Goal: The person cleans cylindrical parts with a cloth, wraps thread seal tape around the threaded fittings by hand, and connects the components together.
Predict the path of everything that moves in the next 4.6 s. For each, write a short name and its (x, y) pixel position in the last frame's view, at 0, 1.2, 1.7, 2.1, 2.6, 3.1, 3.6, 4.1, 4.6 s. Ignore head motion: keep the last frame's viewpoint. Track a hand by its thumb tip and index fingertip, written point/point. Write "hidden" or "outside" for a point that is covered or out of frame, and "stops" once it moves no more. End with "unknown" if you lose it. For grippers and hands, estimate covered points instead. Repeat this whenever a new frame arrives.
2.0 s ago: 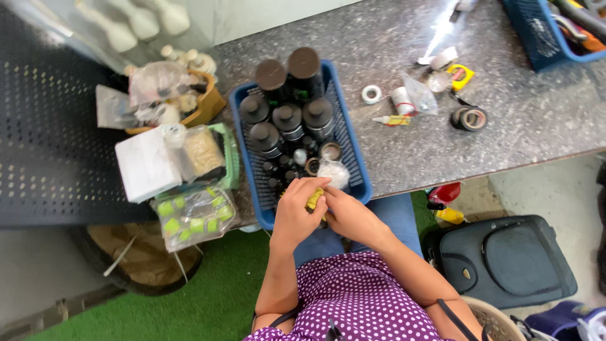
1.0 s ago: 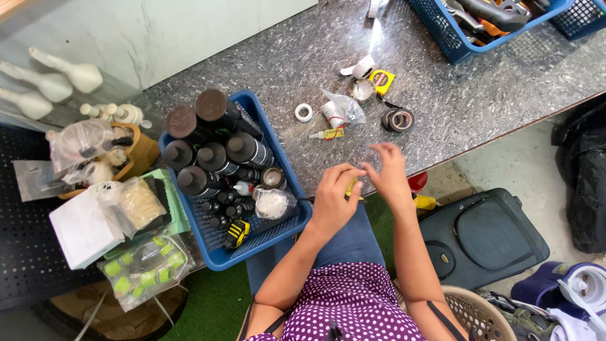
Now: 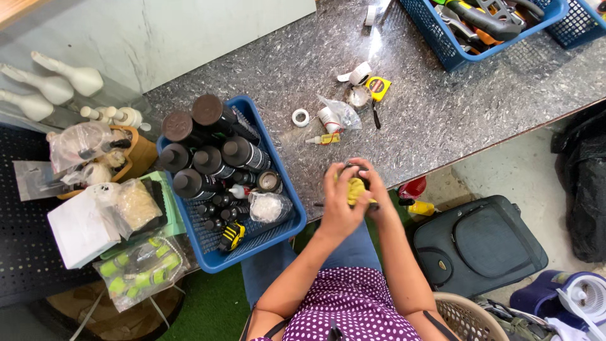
yellow and grey cloth: (356, 192) (279, 254) (252, 279) (221, 265) (247, 273) (189, 271) (190, 254) (210, 257) (236, 236)
stack of black tape rolls: (358, 174) hidden hidden (264, 271) (248, 245) (256, 247) (261, 241) (254, 249) (258, 246)
left hand: (363, 189)/(353, 169) (290, 252)/(275, 237) (259, 275)/(249, 259) (215, 257)/(217, 249) (267, 269)/(254, 262) (189, 279)/(188, 264) (201, 255)/(196, 247) (209, 254)/(209, 243) (240, 244)/(233, 220)
right hand: (358, 173)/(352, 164) (282, 231)/(283, 220) (271, 238)/(267, 231) (265, 277)/(259, 256) (263, 235)/(262, 224) (262, 226)/(250, 228) (268, 227)/(257, 217) (241, 277)/(240, 226) (243, 271)/(254, 227)

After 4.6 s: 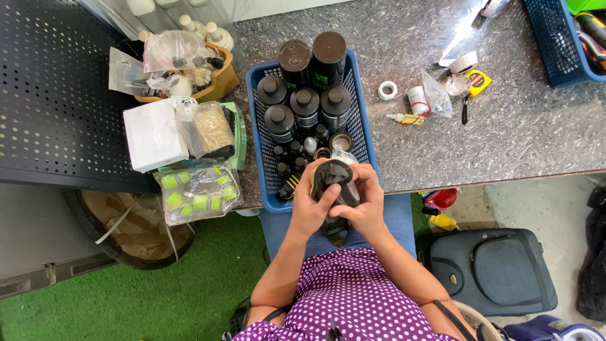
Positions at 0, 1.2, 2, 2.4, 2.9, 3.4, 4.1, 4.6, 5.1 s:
yellow and grey cloth: (331, 178) (305, 183) (304, 178) (306, 176) (306, 177) (293, 182) (302, 184) (306, 196) (322, 164)
stack of black tape rolls: (348, 194) (341, 191) (344, 205) (343, 187) (339, 168) (308, 169) (318, 179) (314, 155) (341, 149)
plastic-wrapped bottle with white top: (343, 157) (343, 157) (343, 157) (343, 157) (340, 160) (337, 163) (338, 165) (342, 168) (342, 174)
left hand: (338, 186)/(329, 162) (318, 193)/(312, 180) (312, 177)/(310, 162) (304, 181)/(307, 158) (319, 181)/(311, 169) (311, 173)/(294, 168) (317, 178)/(308, 176) (311, 157)/(316, 154) (340, 151)/(335, 151)
right hand: (331, 213)/(348, 176) (346, 185)/(341, 170) (341, 201)/(329, 193) (345, 183)/(338, 171) (346, 170)/(352, 149) (337, 171)/(335, 143) (338, 180)/(333, 150) (340, 189)/(336, 149) (339, 178)/(335, 126)

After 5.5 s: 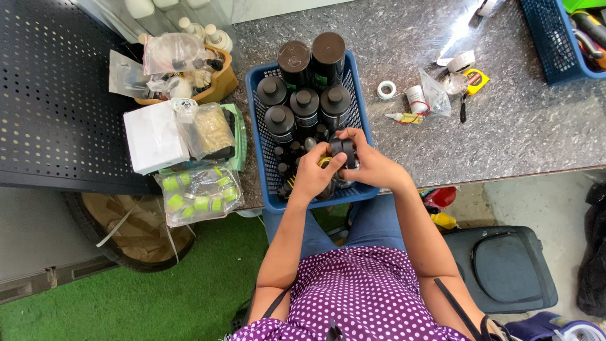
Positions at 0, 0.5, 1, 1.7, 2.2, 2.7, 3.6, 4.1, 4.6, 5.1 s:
yellow and grey cloth: (325, 165) (322, 165) (304, 172) (301, 173) (309, 175) (339, 171) (389, 156) (370, 163) (358, 162) (347, 170)
stack of black tape rolls: (343, 153) (343, 149) (340, 138) stops
small yellow glue tube: (406, 117) (406, 117) (406, 117) (406, 117) (406, 117) (406, 117) (397, 137) (390, 150) (385, 151) (362, 171)
white cylinder with red wire: (416, 99) (416, 99) (416, 99) (416, 99) (416, 99) (416, 99) (418, 120) (397, 137) (395, 137) (384, 145)
left hand: (345, 157)/(335, 154) (329, 153)/(330, 150) (300, 157)/(304, 156) (307, 160)/(308, 159) (313, 163)/(315, 162) (344, 159)/(345, 157) (393, 156)/(393, 155) (387, 167)/(384, 163) (379, 168)/(375, 163) (367, 175)/(359, 165)
right hand: (341, 174)/(342, 134) (335, 165)/(332, 142) (332, 154)/(338, 123) (331, 151)/(343, 120) (331, 150)/(344, 119) (367, 136)/(370, 128) (396, 143)/(398, 132) (398, 138)/(393, 130) (400, 137)/(390, 129) (365, 181)/(357, 163)

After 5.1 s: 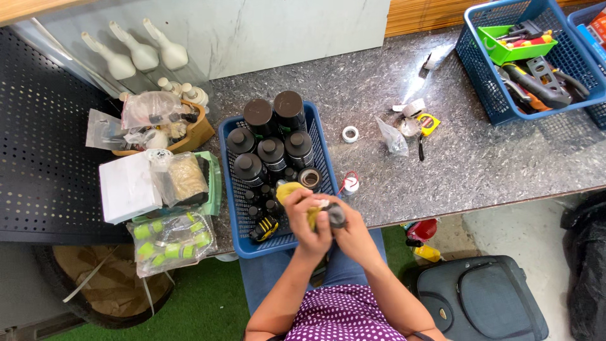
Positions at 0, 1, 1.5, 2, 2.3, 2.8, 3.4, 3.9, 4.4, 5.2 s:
yellow and grey cloth: (306, 205) (277, 209) (240, 209) (251, 203) (253, 203) (273, 200) (310, 203) (308, 208) (246, 213) (236, 219)
small yellow glue tube: (324, 205) (292, 245) (282, 210) hidden hidden hidden hidden hidden hidden hidden
white cylinder with red wire: (350, 186) (350, 186) (350, 186) (350, 186) (350, 186) (350, 186) (346, 179) (309, 205) (285, 244) (283, 223)
left hand: (324, 209)/(317, 200) (259, 200)/(265, 201) (218, 202)/(225, 201) (232, 196)/(239, 196) (235, 195)/(241, 195) (257, 191)/(262, 191) (301, 192)/(304, 193) (319, 213)/(312, 201) (235, 218)/(237, 210) (207, 222)/(217, 216)
right hand: (329, 214)/(320, 197) (301, 235)/(297, 225) (285, 213)/(283, 206) (284, 197)/(285, 192) (290, 196)/(289, 195) (289, 198)/(282, 185) (346, 187)/(343, 168) (319, 219)/(315, 190) (288, 254)/(279, 227) (292, 226)/(281, 213)

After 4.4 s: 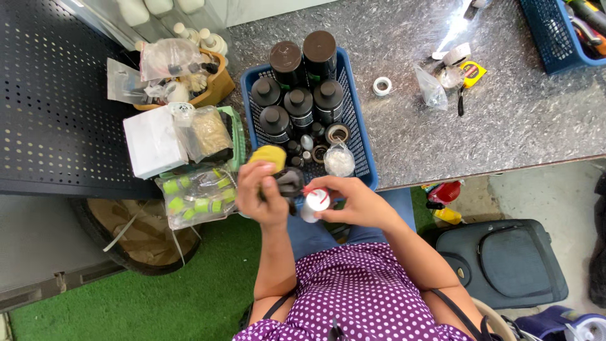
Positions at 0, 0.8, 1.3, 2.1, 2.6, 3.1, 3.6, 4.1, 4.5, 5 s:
yellow and grey cloth: (278, 170) (265, 176) (282, 174) (361, 160) (439, 154) (444, 140) (444, 141) (405, 146) (311, 147) (272, 154)
white cylinder with red wire: (315, 204) (309, 183) hidden hidden (309, 179) stops
round spool with blue label: (452, 76) (452, 76) (452, 76) (452, 76) (452, 76) (453, 77) (453, 107) (419, 130) (381, 155) (355, 132)
left hand: (267, 175)/(268, 167) (236, 178)/(245, 173) (259, 170)/(268, 168) (364, 167)/(359, 154) (438, 171)/(442, 157) (445, 158)/(448, 143) (444, 160)/(449, 143) (419, 151)/(414, 129) (323, 141)/(319, 133) (279, 146)/(275, 139)
right hand: (319, 214)/(309, 187) (317, 186)/(306, 173) (312, 186)/(305, 167) (362, 175)/(362, 153) (451, 128)/(466, 110) (446, 111)/(448, 83) (439, 114)/(455, 106) (414, 155)/(395, 138) (397, 155)/(374, 137) (360, 120)/(362, 111)

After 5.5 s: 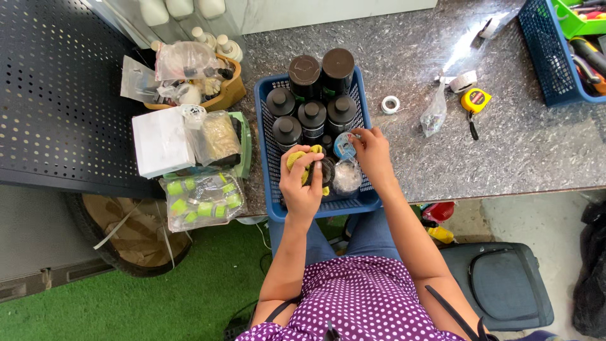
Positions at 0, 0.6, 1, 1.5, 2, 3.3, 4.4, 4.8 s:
yellow and grey cloth: (311, 165) (390, 145) (416, 109) (438, 79) (464, 68) (360, 212) (358, 195) (353, 189)
white tape roll with loose end: (463, 81) (463, 81) (463, 81) (471, 78) (499, 82) (384, 212) (384, 198) (374, 190)
yellow tape measure: (475, 99) (475, 99) (475, 99) (487, 96) (499, 96) (494, 100) stops
left hand: (319, 161)/(318, 155) (403, 147)/(413, 134) (488, 104)/(519, 70) (481, 80)/(469, 66) (502, 79)/(496, 74) (371, 220)/(383, 202) (378, 208)/(379, 183) (372, 204)/(364, 183)
right hand: (352, 138)/(354, 132) (395, 135)/(396, 126) (480, 123)/(499, 110) (492, 101)/(509, 88) (518, 82)/(501, 74) (381, 242)/(374, 200) (394, 210)/(378, 183) (379, 215)/(379, 181)

